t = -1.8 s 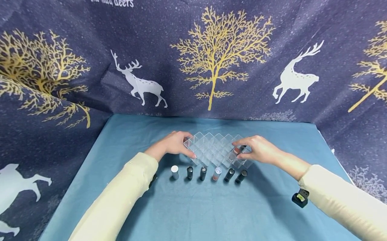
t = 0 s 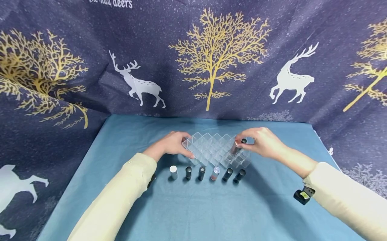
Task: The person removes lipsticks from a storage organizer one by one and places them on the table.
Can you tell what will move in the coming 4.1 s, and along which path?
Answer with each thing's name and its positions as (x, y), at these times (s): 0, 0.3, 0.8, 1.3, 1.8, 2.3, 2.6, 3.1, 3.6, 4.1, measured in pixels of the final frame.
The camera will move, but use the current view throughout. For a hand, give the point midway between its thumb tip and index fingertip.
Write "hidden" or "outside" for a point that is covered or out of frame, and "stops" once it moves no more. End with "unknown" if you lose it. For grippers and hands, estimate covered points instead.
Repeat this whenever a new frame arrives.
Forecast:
rose-gold lipstick: (235, 147) (238, 144) (246, 151) (253, 162) (251, 173) (249, 176) stops
right hand: (237, 144) (240, 143) (248, 148) (255, 159) (254, 170) (251, 174) (250, 175) (253, 175) (252, 176) (253, 162)

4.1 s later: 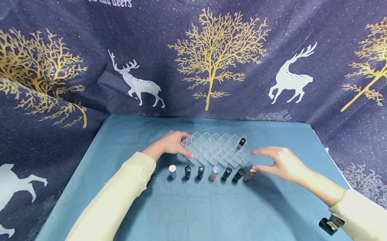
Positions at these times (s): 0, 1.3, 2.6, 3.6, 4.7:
black lipstick with gold band: (241, 144) (241, 144) (240, 144) (249, 139) (264, 164)
right hand: (252, 162) (243, 138) (242, 140) (252, 135) (266, 161)

